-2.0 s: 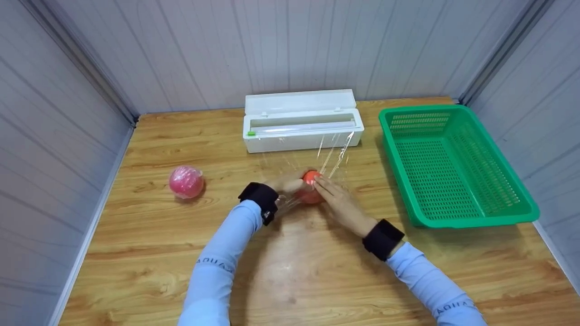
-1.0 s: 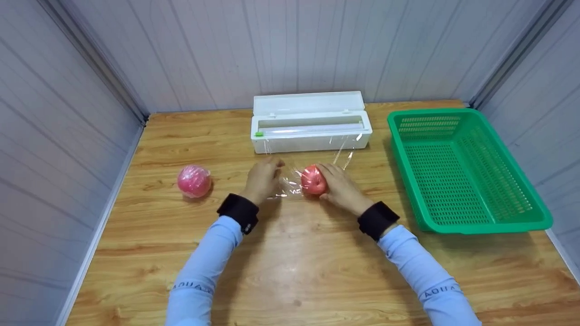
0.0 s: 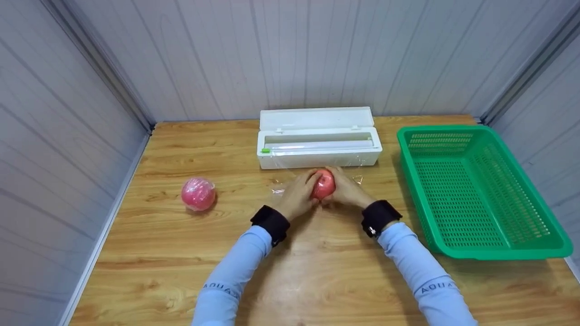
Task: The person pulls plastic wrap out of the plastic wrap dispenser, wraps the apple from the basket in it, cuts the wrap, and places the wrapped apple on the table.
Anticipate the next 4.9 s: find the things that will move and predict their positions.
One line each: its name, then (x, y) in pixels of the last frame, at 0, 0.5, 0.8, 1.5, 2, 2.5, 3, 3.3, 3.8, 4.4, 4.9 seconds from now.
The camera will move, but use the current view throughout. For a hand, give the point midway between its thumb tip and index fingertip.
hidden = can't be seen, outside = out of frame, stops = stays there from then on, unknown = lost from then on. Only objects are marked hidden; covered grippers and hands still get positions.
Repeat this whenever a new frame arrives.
red-orange apple: (323, 183) (326, 180) (328, 178) (322, 176) (322, 171) (320, 168) stops
clear plastic wrap sheet: (315, 173) (318, 172) (320, 171) (319, 170) (320, 166) stops
left hand: (317, 184) (319, 183) (318, 177) (319, 174) (317, 169) stops
right hand: (320, 183) (321, 179) (322, 176) (323, 177) (324, 171) (322, 166) stops

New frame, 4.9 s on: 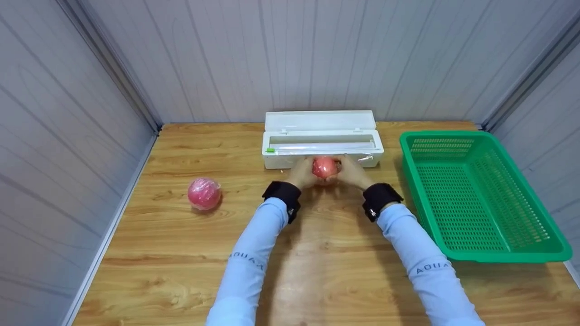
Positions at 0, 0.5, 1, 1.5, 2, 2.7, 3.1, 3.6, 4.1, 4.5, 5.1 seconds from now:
clear plastic wrap sheet: (324, 165) (324, 166) (323, 167) (314, 175) (313, 174) (313, 172) (293, 181) stops
left hand: (319, 167) (318, 169) (314, 168) (277, 150) (274, 150) (275, 153) (274, 153) (273, 153) (273, 155) (271, 149) unknown
right hand: (325, 168) (324, 168) (326, 166) (323, 165) (313, 171) (306, 179) (282, 158) (272, 153) stops

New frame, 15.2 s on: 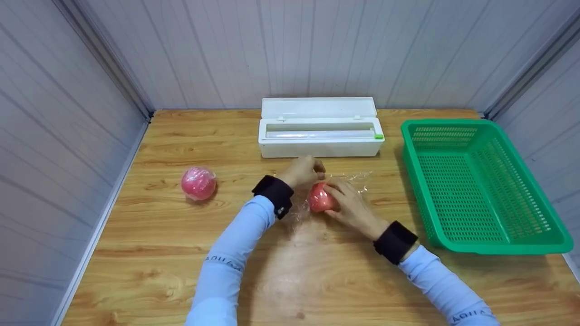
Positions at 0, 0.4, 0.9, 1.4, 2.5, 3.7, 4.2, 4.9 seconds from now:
red-orange apple: (322, 197) (323, 194) (322, 192) (323, 191) (329, 192) (329, 183) (331, 192) (340, 190)
clear plastic wrap sheet: (320, 191) (322, 188) (323, 189) (323, 187) (328, 189) (339, 182) (337, 189) (331, 188)
left hand: (321, 173) (322, 170) (324, 173) (319, 177) (325, 186) (323, 182) (320, 188) (291, 179)
right hand: (321, 198) (322, 194) (323, 192) (323, 188) (325, 175) (331, 196) (332, 183) (343, 181)

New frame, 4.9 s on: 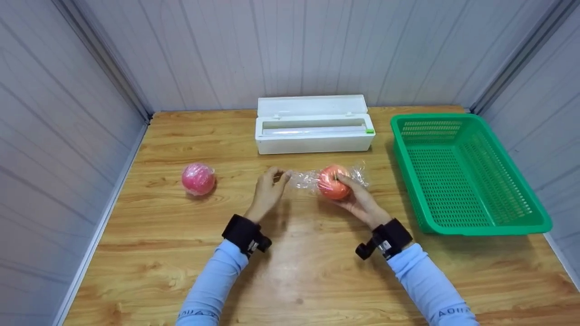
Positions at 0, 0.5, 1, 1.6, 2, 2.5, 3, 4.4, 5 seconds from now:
clear plastic wrap sheet: (325, 180) (324, 177) (328, 179) (325, 179) (325, 180) (323, 181) (320, 176) (339, 171) (334, 178)
left hand: (287, 172) (282, 171) (291, 175) (278, 165) (286, 166) (286, 167) (282, 162) (299, 168) (300, 173)

